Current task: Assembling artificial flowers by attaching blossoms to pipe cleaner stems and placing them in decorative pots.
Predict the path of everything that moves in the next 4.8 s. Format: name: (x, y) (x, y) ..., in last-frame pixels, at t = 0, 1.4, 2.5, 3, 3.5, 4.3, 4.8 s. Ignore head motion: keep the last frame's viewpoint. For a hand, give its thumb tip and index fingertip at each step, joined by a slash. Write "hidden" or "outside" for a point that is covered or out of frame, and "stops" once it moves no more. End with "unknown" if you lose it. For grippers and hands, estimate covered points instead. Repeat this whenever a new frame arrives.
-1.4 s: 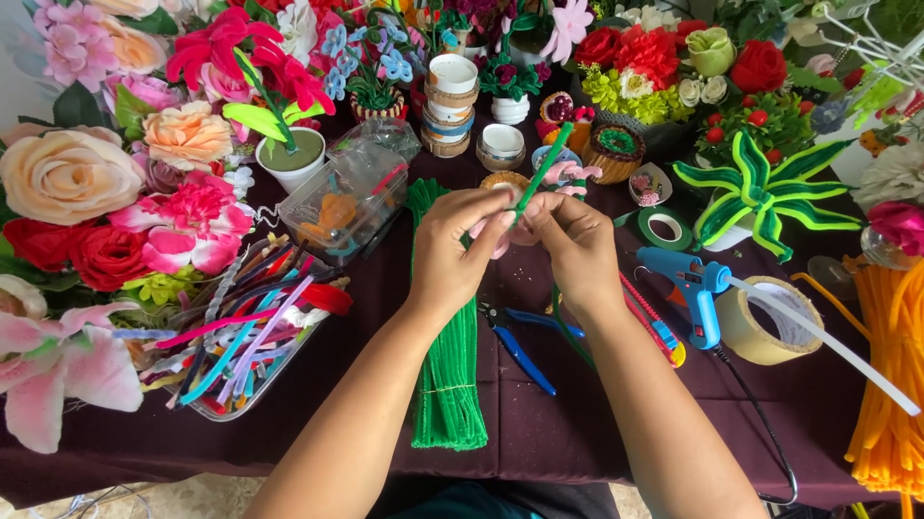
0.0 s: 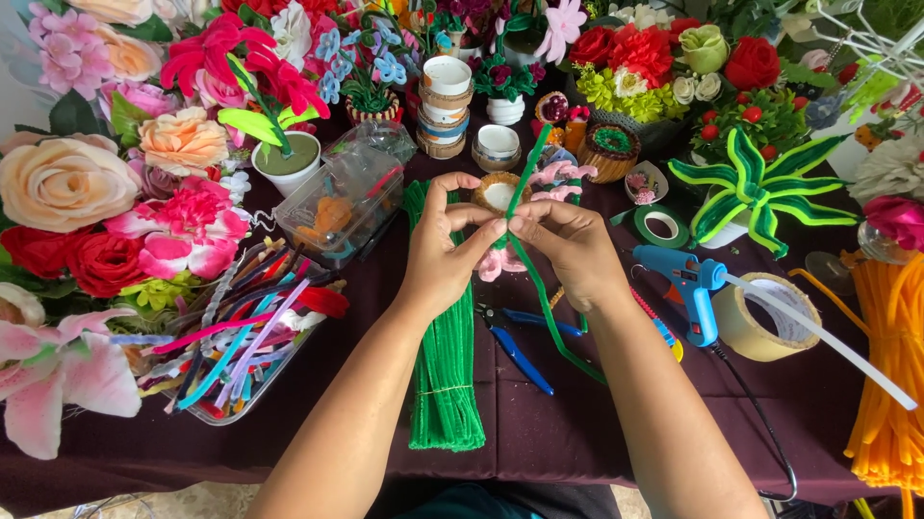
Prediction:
pink pipe cleaner flower with green stem: (510, 219) (509, 216) (518, 234) (525, 246) (525, 247) (507, 203) (494, 205)
long green pipe cleaner: (552, 320) (534, 348) (518, 386) (388, 402) (361, 369) (528, 363) (582, 381)
left hand: (500, 224)/(480, 186) (502, 221)/(504, 206) (514, 252)/(512, 208) (515, 268)/(525, 219) (518, 269)/(531, 215) (503, 216)/(505, 193) (497, 215)/(499, 202)
right hand: (506, 220)/(509, 215) (518, 212)/(514, 218) (520, 233)/(516, 240) (525, 249)/(520, 251) (524, 252)/(517, 254) (499, 227)/(506, 212) (518, 227)/(513, 215)

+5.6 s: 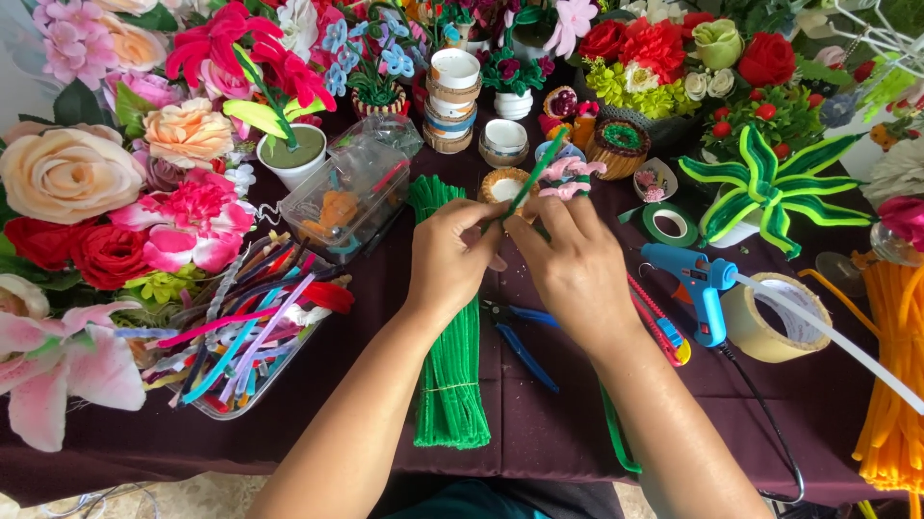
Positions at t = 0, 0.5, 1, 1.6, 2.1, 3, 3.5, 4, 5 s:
long green pipe cleaner: (608, 404) (605, 376) (575, 361) (573, 357) (560, 361) (571, 362) (564, 371) (565, 360) (590, 392)
left hand: (502, 224)/(513, 204) (498, 217)/(491, 176) (513, 230)/(503, 171) (512, 231)/(520, 195) (509, 208)/(511, 200) (515, 209)/(521, 209) (510, 211)/(518, 212) (508, 219)/(512, 191) (502, 213)/(477, 162)
right hand: (526, 219)/(516, 226) (521, 222)/(516, 219) (533, 209)/(529, 208) (520, 207)/(521, 199) (494, 215)/(493, 216) (495, 222)/(491, 223) (488, 229)/(489, 223) (505, 215)/(514, 192) (520, 221)/(514, 213)

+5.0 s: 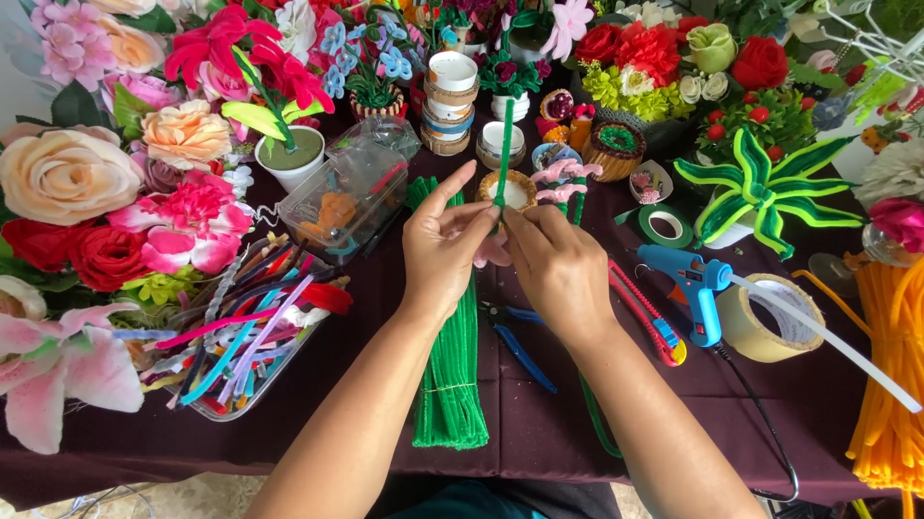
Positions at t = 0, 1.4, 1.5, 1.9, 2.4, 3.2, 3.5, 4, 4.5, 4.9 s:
pink pipe cleaner flower with green stem: (500, 196) (536, 233) (540, 236) (513, 204) (512, 210) (526, 221) (517, 210) (531, 223) (498, 195) (501, 221)
long green pipe cleaner: (588, 392) (659, 289) (674, 297) (685, 294) (701, 289) (598, 185) (522, 229) (514, 219) (506, 208) (689, 224)
left hand: (499, 215)/(475, 164) (530, 237)/(536, 236) (533, 238)/(539, 236) (509, 215)/(510, 200) (503, 220)/(509, 210) (519, 229)/(525, 218) (501, 216)/(510, 213) (514, 226)/(524, 222) (483, 202)/(489, 194) (493, 216)/(505, 210)
right hand: (518, 223)/(511, 215) (536, 221)/(531, 222) (554, 220)/(541, 224) (532, 221)/(519, 209) (521, 232)/(516, 217) (549, 233)/(541, 226) (534, 241)/(530, 237) (540, 210)/(527, 207) (525, 213)/(520, 211) (530, 182)/(522, 180)

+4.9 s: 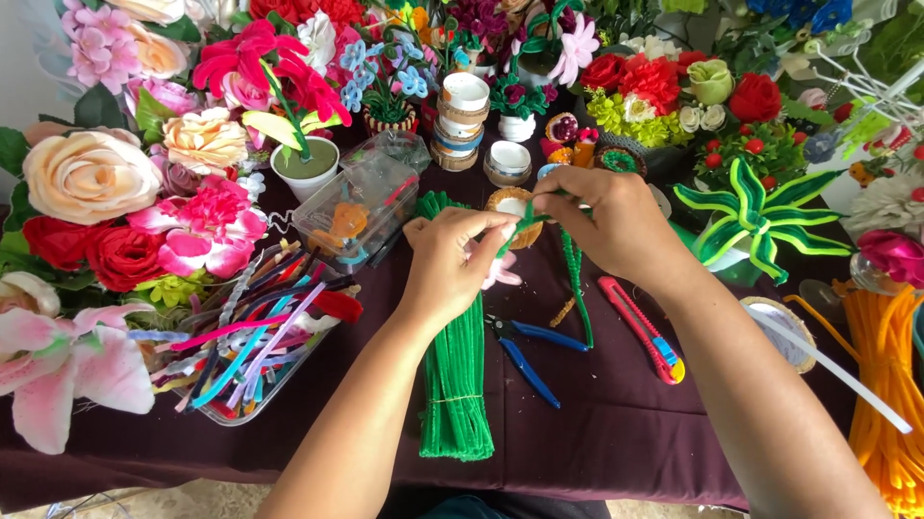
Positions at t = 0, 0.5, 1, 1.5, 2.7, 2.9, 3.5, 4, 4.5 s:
pink pipe cleaner flower with green stem: (513, 235) (531, 257) (509, 213) (531, 236) (521, 230) (543, 252) (518, 224) (538, 250) (539, 248)
long green pipe cleaner: (693, 245) (718, 235) (671, 270) hidden (688, 241) (545, 236) (563, 250) (644, 268) (752, 290)
left hand: (505, 230)/(517, 225) (520, 258)/(520, 261) (500, 223)/(498, 218) (515, 242)/(517, 243) (507, 238)/(512, 236) (524, 252)/(525, 258) (514, 243)/(511, 232) (524, 255)/(527, 257) (519, 253)/(524, 259)
right hand: (542, 200)/(534, 197) (537, 230)/(528, 222) (526, 250)/(524, 249) (547, 233)/(535, 228) (551, 238)/(545, 249) (549, 212)/(546, 210) (537, 256)/(530, 250) (547, 238)/(539, 233) (552, 223)/(544, 220)

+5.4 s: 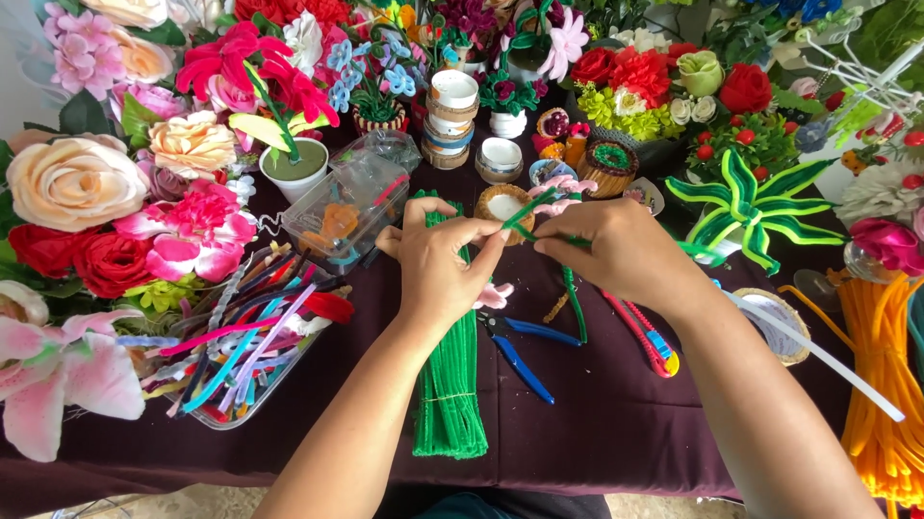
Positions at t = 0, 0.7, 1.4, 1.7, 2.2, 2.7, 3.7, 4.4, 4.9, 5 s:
pink pipe cleaner flower with green stem: (508, 226) (508, 227) (537, 257) (514, 227) (532, 253) (521, 236) (531, 247) (526, 250) (512, 236) (519, 241)
long green pipe cleaner: (687, 249) (578, 247) (540, 233) (533, 235) (536, 231) (530, 226) (580, 213) (551, 231) (529, 244) (527, 238)
left hand: (502, 237)/(500, 234) (499, 235)/(501, 238) (527, 261)/(531, 259) (503, 234)/(504, 232) (520, 253)/(523, 256) (504, 242)/(518, 247) (522, 252)/(528, 243) (513, 252)/(519, 261) (501, 239)/(503, 243) (507, 248)/(515, 257)
right hand: (541, 242)/(535, 237) (539, 249)/(535, 246) (545, 223)/(538, 211) (541, 244)/(531, 237) (539, 223)/(536, 217) (543, 211)/(534, 214) (546, 210)/(544, 205) (543, 235)/(543, 231) (542, 252)/(534, 253) (550, 224)/(545, 220)

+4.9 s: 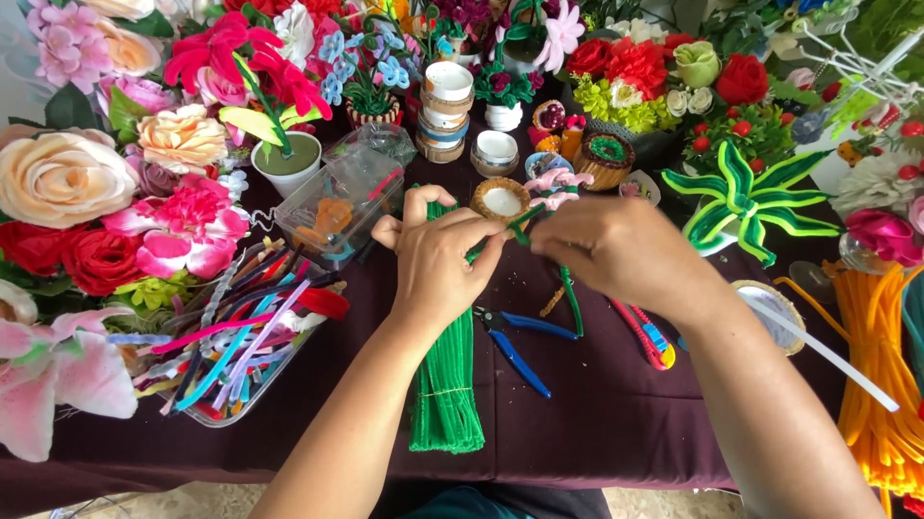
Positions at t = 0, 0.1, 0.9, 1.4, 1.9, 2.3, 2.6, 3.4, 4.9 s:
pink pipe cleaner flower with green stem: (508, 229) (516, 235) (484, 257) (457, 245) (464, 246) (469, 251) (475, 254) (474, 256) (491, 247)
long green pipe cleaner: (525, 238) (524, 232) (510, 186) (514, 153) (584, 189) (599, 199) (616, 199) (621, 177) (511, 290)
blue-handled cutting pliers: (511, 334) (511, 334) (511, 334) (507, 333) (537, 283) (516, 252) (512, 248) (515, 254) (499, 330)
left hand: (497, 232)/(500, 237) (504, 242)/(512, 250) (500, 217)/(507, 215) (472, 205)/(480, 196) (482, 199)/(491, 204) (477, 209)/(488, 215) (483, 212)/(495, 218) (485, 214)/(495, 221) (506, 238)/(513, 238)
right hand: (539, 246)/(531, 246) (546, 217)/(542, 213) (529, 194)/(525, 176) (504, 365)/(522, 315) (531, 286)/(516, 266) (507, 261)/(491, 246) (514, 257)/(497, 247) (513, 258)/(503, 271) (530, 234)/(525, 237)

